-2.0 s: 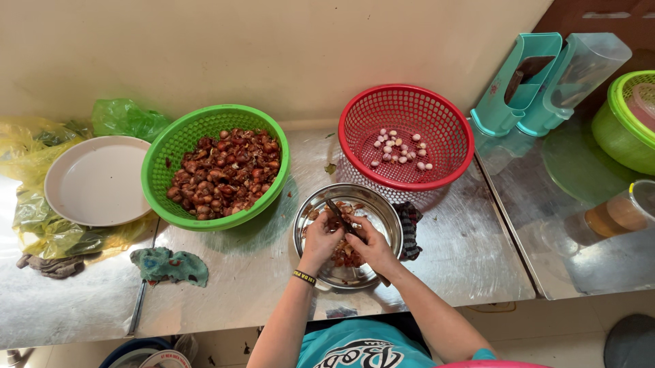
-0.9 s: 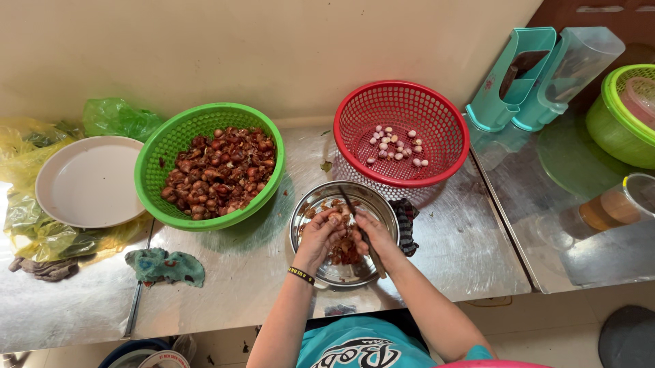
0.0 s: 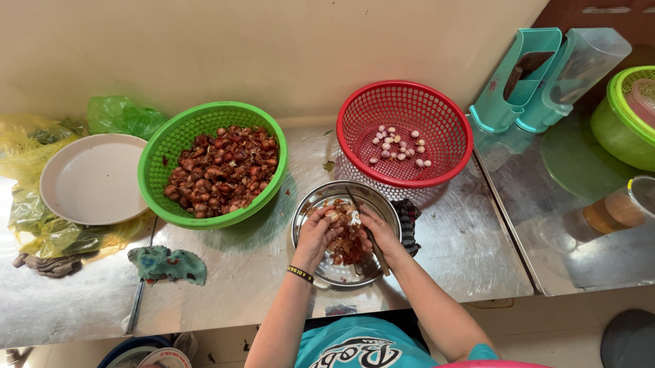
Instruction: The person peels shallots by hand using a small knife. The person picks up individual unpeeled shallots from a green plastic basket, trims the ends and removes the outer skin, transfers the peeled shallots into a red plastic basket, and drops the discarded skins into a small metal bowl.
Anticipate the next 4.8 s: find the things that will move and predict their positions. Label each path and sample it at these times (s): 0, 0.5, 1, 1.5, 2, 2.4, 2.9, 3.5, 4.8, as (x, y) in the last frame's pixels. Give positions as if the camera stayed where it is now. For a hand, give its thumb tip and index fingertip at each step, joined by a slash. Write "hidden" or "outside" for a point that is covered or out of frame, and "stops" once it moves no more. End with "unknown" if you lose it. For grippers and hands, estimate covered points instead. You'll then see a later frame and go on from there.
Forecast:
small dark-bladed knife: (367, 230) (349, 232) (349, 231) (365, 247) (361, 239) (359, 240) (347, 233) (362, 228) (361, 247)
small shallot: (332, 216) (327, 219) (329, 217) (335, 216) (334, 217) (336, 216) (333, 218) (334, 215) (342, 195)
left hand: (329, 216)/(332, 209) (333, 218)/(336, 207) (336, 217)/(337, 211) (335, 218)/(336, 210) (336, 218)/(336, 210) (329, 214)/(334, 205) (329, 216)/(331, 210) (323, 213)/(334, 211) (337, 190)/(337, 192)
right hand: (361, 217)/(356, 206) (343, 237)/(340, 212) (342, 237)/(344, 209) (350, 231)/(346, 209) (356, 226)/(342, 216) (355, 227)/(347, 209) (343, 235)/(347, 210) (360, 216)/(352, 213) (348, 235)/(347, 226)

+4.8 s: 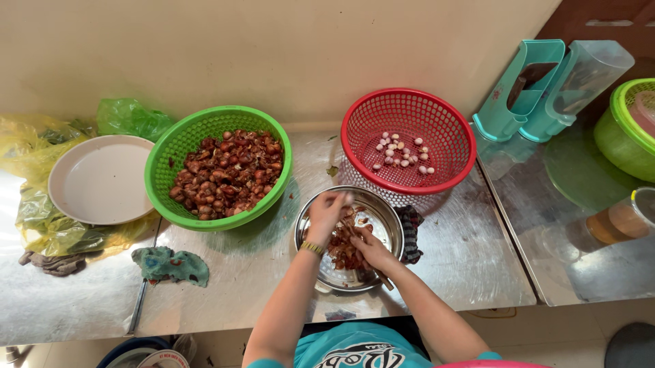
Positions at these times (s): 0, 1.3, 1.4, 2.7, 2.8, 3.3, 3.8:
small dark-bladed knife: (366, 251) (364, 243) (364, 243) (363, 247) (363, 248) (348, 233) (368, 245)
small shallot: (348, 198) (403, 132) stops
small shallot: hidden hidden hidden (325, 220) (326, 221) (328, 220) (343, 219)
left hand: (343, 193)/(343, 195) (282, 176)/(280, 167) (280, 177)/(276, 168) (328, 218)/(340, 216) (328, 218)/(340, 216) (328, 221)/(340, 222) (347, 221)/(346, 219)
right hand: (353, 239)/(353, 229) (359, 231)/(352, 227) (359, 231)/(352, 226) (350, 239)/(347, 216) (350, 242)/(346, 219) (345, 235)/(345, 220) (361, 224)/(357, 215)

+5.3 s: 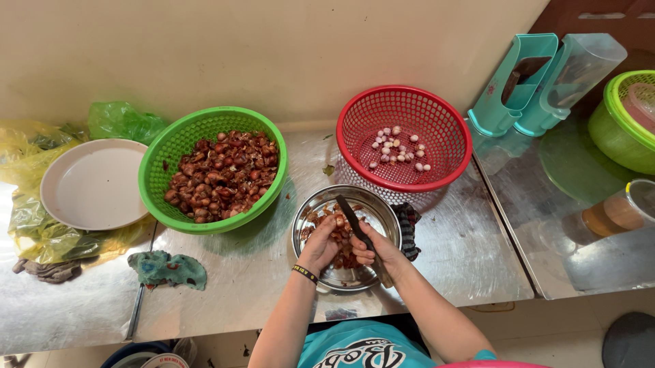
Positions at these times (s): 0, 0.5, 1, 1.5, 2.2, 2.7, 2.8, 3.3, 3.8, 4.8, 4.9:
small dark-bladed knife: (361, 235) (356, 234) (361, 235) (372, 242) (363, 241) (368, 251) (364, 243) (365, 240) (362, 248) (362, 248) (361, 240)
right hand: (361, 222)/(348, 224) (350, 231)/(349, 218) (363, 219)/(355, 231) (366, 224)/(360, 215) (361, 227)/(351, 221) (355, 233)/(348, 220) (359, 229)/(349, 221) (363, 225)/(349, 217) (350, 234)/(348, 216) (353, 225)/(350, 214) (357, 226)/(350, 217)

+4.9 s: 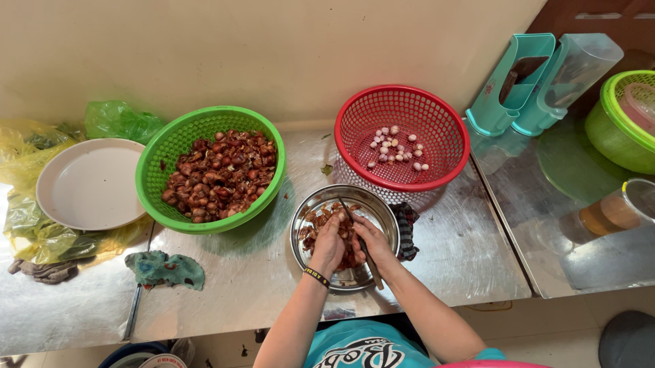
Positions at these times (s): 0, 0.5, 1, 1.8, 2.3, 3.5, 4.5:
small dark-bladed knife: (361, 240) (368, 239) (368, 200) (351, 240) (354, 240) (362, 251) (348, 234)
small shallot: (339, 217) (325, 214) (359, 186) (419, 140) stops
left hand: (335, 216)/(344, 213) (315, 212)/(326, 216) (339, 225)/(345, 219) (333, 222)/(329, 203) (331, 222)/(333, 204) (331, 219)/(333, 213) (334, 218)/(335, 213)
right hand: (357, 226)/(350, 217) (364, 226)/(360, 211) (362, 205)/(370, 170) (342, 240)/(339, 219) (352, 226)/(354, 246) (350, 232)/(344, 213) (342, 236)/(346, 212)

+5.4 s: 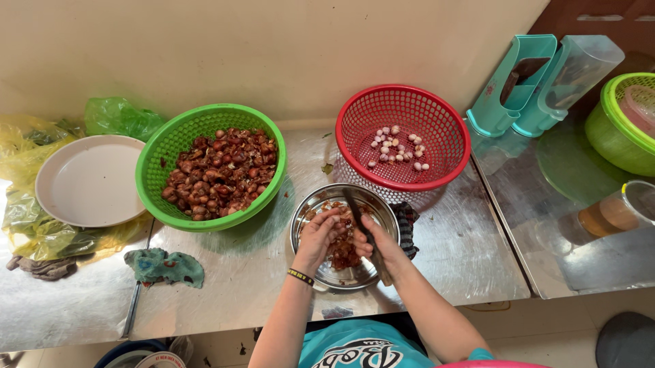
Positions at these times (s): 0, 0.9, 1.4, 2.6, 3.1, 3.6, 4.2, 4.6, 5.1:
small dark-bladed knife: (364, 231) (362, 225) (405, 160) (344, 227) (354, 234) (367, 229) (362, 243) (361, 243) (360, 237)
small shallot: (337, 221) (341, 227) (394, 171) (425, 145) stops
small shallot: hidden hidden hidden (321, 216) (337, 216) stops
left hand: (332, 218)/(338, 209) (334, 222)/(334, 216) (266, 172)/(266, 171) (330, 215)/(333, 204) (337, 221)/(338, 212) stops
right hand: (364, 215)/(355, 218) (351, 230)/(359, 196) (398, 171)/(413, 143) (342, 238)/(342, 208) (350, 227)/(344, 218) (365, 217)/(358, 212) (354, 229)/(348, 214) (353, 232)/(347, 215) (356, 223)/(347, 214)

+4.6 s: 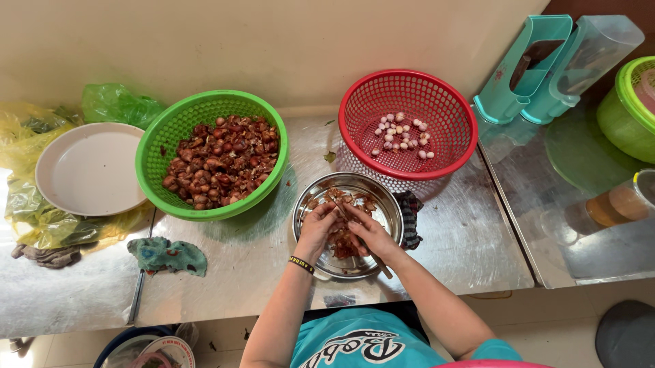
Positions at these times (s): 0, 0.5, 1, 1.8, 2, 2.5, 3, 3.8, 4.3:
small dark-bladed knife: (360, 235) (359, 229) (365, 227) (356, 219) (360, 220) (373, 207) (423, 183) (359, 214) (373, 205)
small shallot: (336, 211) (338, 209) (334, 209) (331, 206) (316, 205) (359, 209) hidden hidden hidden
small shallot: hidden hidden hidden hidden hidden hidden hidden (343, 214) (359, 209)
left hand: (336, 211)/(338, 206) (334, 211)/(336, 202) (331, 208)/(333, 201) (325, 207)/(331, 202) (309, 202)/(321, 205) (361, 208)/(355, 203) (226, 183)/(224, 184) (347, 221)/(343, 208) (346, 215)/(348, 212)
right hand: (352, 224)/(347, 207) (356, 215)/(346, 206) (360, 212)/(354, 201) (355, 208)/(348, 206) (358, 209)/(350, 201) (365, 211)/(371, 182) (413, 187)/(420, 168) (353, 213)/(350, 201) (359, 212)/(373, 181)

